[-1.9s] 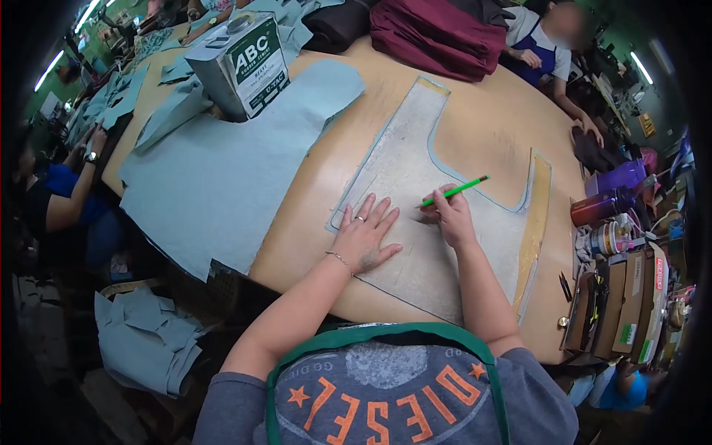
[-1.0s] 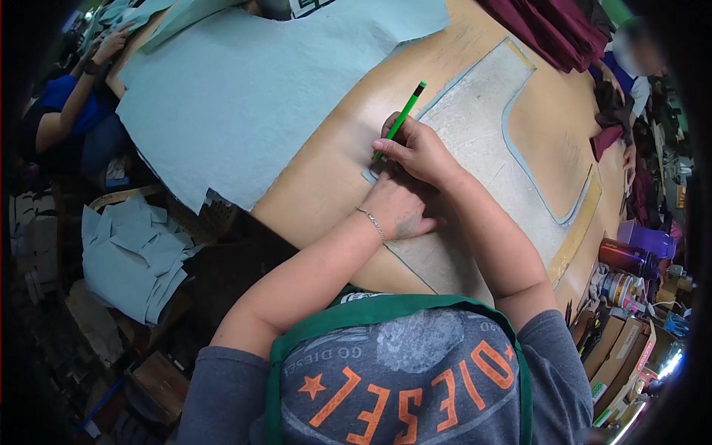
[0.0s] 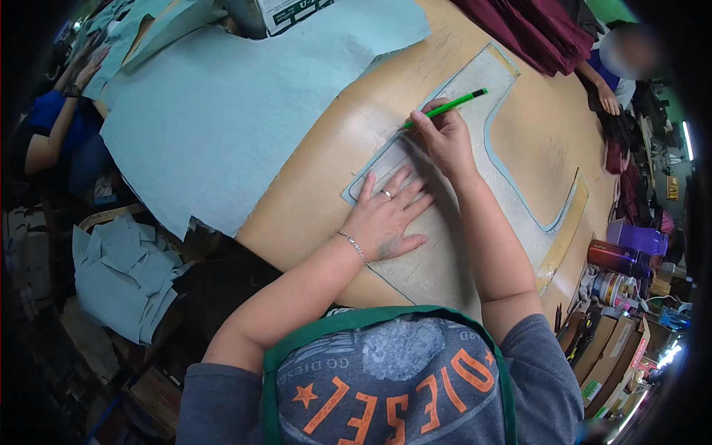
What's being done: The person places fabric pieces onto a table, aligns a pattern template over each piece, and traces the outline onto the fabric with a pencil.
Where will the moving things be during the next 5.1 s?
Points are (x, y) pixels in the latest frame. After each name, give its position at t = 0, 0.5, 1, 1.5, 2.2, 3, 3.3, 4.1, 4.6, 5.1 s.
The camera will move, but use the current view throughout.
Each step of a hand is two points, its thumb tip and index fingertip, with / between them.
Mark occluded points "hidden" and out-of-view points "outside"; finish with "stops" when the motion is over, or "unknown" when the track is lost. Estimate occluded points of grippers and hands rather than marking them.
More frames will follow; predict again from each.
green pencil: (445, 108) (404, 131) (534, 105) (530, 218) (534, 61) (538, 59) (531, 54) (538, 84) (506, 146) (563, 241)
left hand: (423, 237)/(427, 196) (415, 244)/(414, 206) (424, 238)/(430, 196) (469, 173)/(474, 138) (499, 79)/(499, 62) (501, 81)/(501, 61) unknown
right hand: (411, 115)/(417, 114) (376, 151)/(383, 146) (515, 93)/(515, 96) (519, 205)/(517, 211) (521, 49)/(520, 55) (520, 53)/(522, 58) (516, 49)/(518, 54) (524, 76)/(527, 81) (494, 140)/(504, 141) (552, 227)/(550, 230)

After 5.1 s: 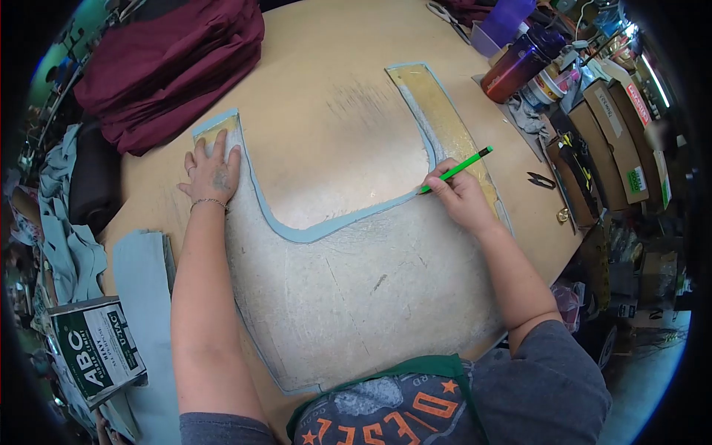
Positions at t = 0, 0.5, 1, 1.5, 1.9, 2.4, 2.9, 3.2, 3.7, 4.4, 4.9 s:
green pencil: (455, 170) (298, 210) (231, 88) (398, 185) (411, 172) (470, 91) (464, 100) (463, 98) (463, 97) (422, 159) (405, 55)
gray U-shaped pattern template: (362, 284) (362, 284) (362, 284) (362, 284) (362, 284) (362, 284) (387, 275) (390, 278) (370, 274) (381, 280) (381, 280)
left hand: (236, 151)/(221, 134) (234, 153)/(219, 135) (234, 152)/(219, 135) (223, 151)/(215, 139) (399, 288)/(386, 254) (400, 277)/(390, 253) (415, 124)/(408, 108) (411, 120)/(399, 100) (476, 193)/(475, 171) (488, 243)/(472, 208) (490, 238)/(477, 204)
right hand: (428, 180)/(432, 181) (284, 239)/(292, 228) (224, 114)/(236, 108) (372, 203)/(378, 202) (395, 193)/(399, 190) (454, 103)/(453, 105) (457, 115)/(457, 115) (458, 116)/(460, 115) (461, 114)/(463, 114) (411, 188)/(412, 183) (396, 77)/(396, 76)

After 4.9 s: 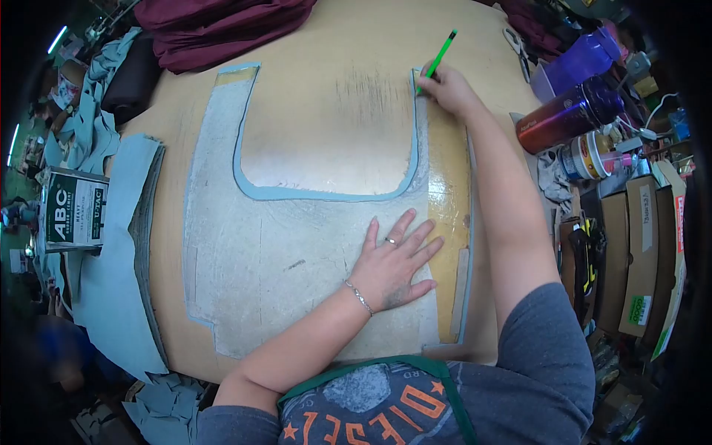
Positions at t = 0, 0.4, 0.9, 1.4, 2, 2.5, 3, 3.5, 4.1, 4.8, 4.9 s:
green pencil: (437, 61) (444, 102) (429, 161) (448, 48) (447, 48) (485, 57) (490, 80) (496, 106) (499, 289) (498, 392) (494, 387)
left hand: (433, 282)/(437, 240) (430, 282)/(436, 240) (431, 282)/(437, 239) (434, 279)/(436, 239) (447, 128)/(434, 94) (447, 128)/(433, 94) (457, 157)/(450, 102) (458, 157)/(451, 101) (445, 293)/(455, 227) (444, 295)/(453, 240) (436, 302)/(450, 257)
right hand: (418, 80)/(421, 79) (415, 116)/(418, 113) (401, 183)/(408, 174) (427, 49)/(430, 52) (425, 56)/(431, 56) (461, 63)/(466, 63) (468, 79)/(473, 79) (475, 108)/(481, 107) (478, 276)/(485, 273) (469, 385)/(475, 382) (470, 379)/(475, 376)

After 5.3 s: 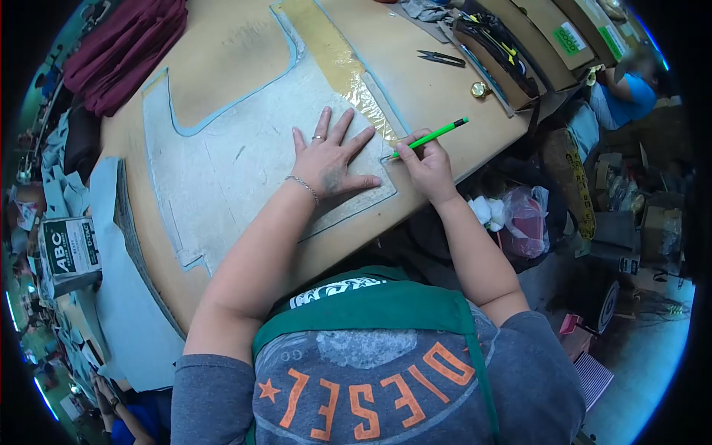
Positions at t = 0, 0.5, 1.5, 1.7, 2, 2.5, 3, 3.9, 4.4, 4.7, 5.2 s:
green pencil: (429, 138) (425, 131) (406, 90) (399, 86) (390, 83) (437, 100) (424, 83) (375, 72) (381, 75) (380, 78) (358, 97)
gray U-shaped pattern template: (256, 161) (256, 161) (256, 161) (265, 161) (261, 170) (316, 156) (302, 163) (279, 124) (307, 136) (319, 150) (319, 160)
light blue fabric piece: (237, 102) (237, 102) (230, 102) (234, 99) (240, 97) (250, 103) (167, 169) outside outside stops
light blue fabric piece: (125, 295) (125, 295) (125, 295) (125, 295) (125, 295) (125, 295) (125, 295) (125, 295) (125, 295) (125, 295) (113, 315)
right hand: (396, 148)/(401, 144) (402, 141)/(408, 139) (399, 111)/(410, 108) (391, 107)/(408, 104) (376, 106)/(383, 107) (438, 115)/(448, 105) (427, 107)/(442, 94) (371, 84)/(396, 80) (378, 91)/(400, 87) (376, 97)/(394, 91) (367, 111)/(375, 103)

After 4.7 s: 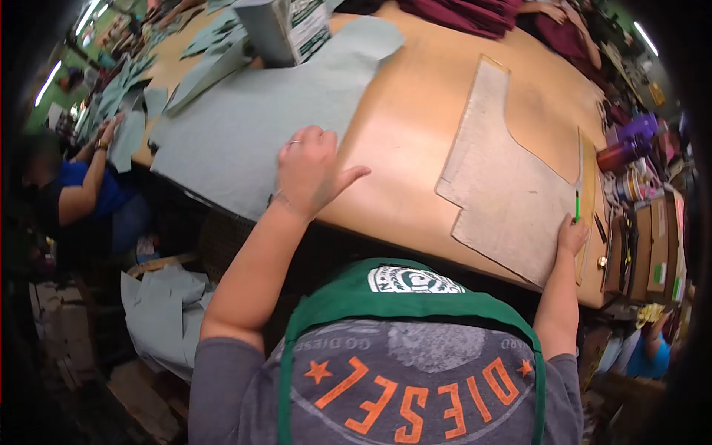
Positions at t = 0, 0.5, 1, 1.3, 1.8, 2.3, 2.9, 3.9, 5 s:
green pencil: (577, 208) (567, 205) (573, 213) (601, 246) (595, 235) (588, 231) (580, 227) hidden (580, 232)
gray U-shaped pattern template: (517, 206) (523, 211) (506, 266) stops
light blue fabric piece: (250, 133) (248, 98) (466, 176) (501, 231) (502, 230) (495, 210) (488, 192) hidden (488, 201)
left hand: (353, 164)/(324, 146) (276, 104)/(265, 111) (590, 225)/(586, 215) (461, 239)/(438, 215) (466, 208)/(459, 200) unknown
right hand: (568, 214)/(575, 221) (564, 217)/(570, 217) (572, 212)/(564, 207) (596, 253)/(584, 244) (586, 242)/(582, 239) unknown

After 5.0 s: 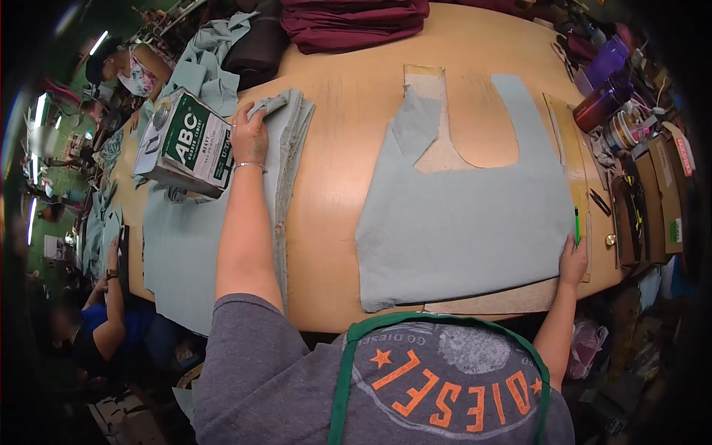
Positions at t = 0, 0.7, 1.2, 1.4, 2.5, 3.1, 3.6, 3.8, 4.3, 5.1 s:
green pencil: (576, 227) (581, 229) (585, 253) (653, 252) (588, 184) (583, 224) (538, 227) (535, 232) (534, 235) (529, 227)
light blue fabric piece: (467, 228) (485, 234) (502, 250) (548, 295) (509, 173) (503, 222) (498, 233) (497, 229) (481, 225) (498, 231)
left hand: (260, 121)/(262, 110) (383, 262)/(354, 234) (403, 286)/(391, 270) (432, 280)/(424, 252) (412, 186)/(402, 174) (395, 237)/(376, 222) (380, 153)/(357, 149) (392, 107)/(369, 107) (387, 64)/(371, 51) (447, 236)/(437, 201)
right hand: (571, 235)/(575, 240) (573, 240)/(577, 239) (576, 269)/(574, 260) (634, 260)/(630, 245) (576, 199)/(574, 192) (576, 244)/(582, 231) (545, 241)/(554, 235) (539, 243)/(546, 239) stops

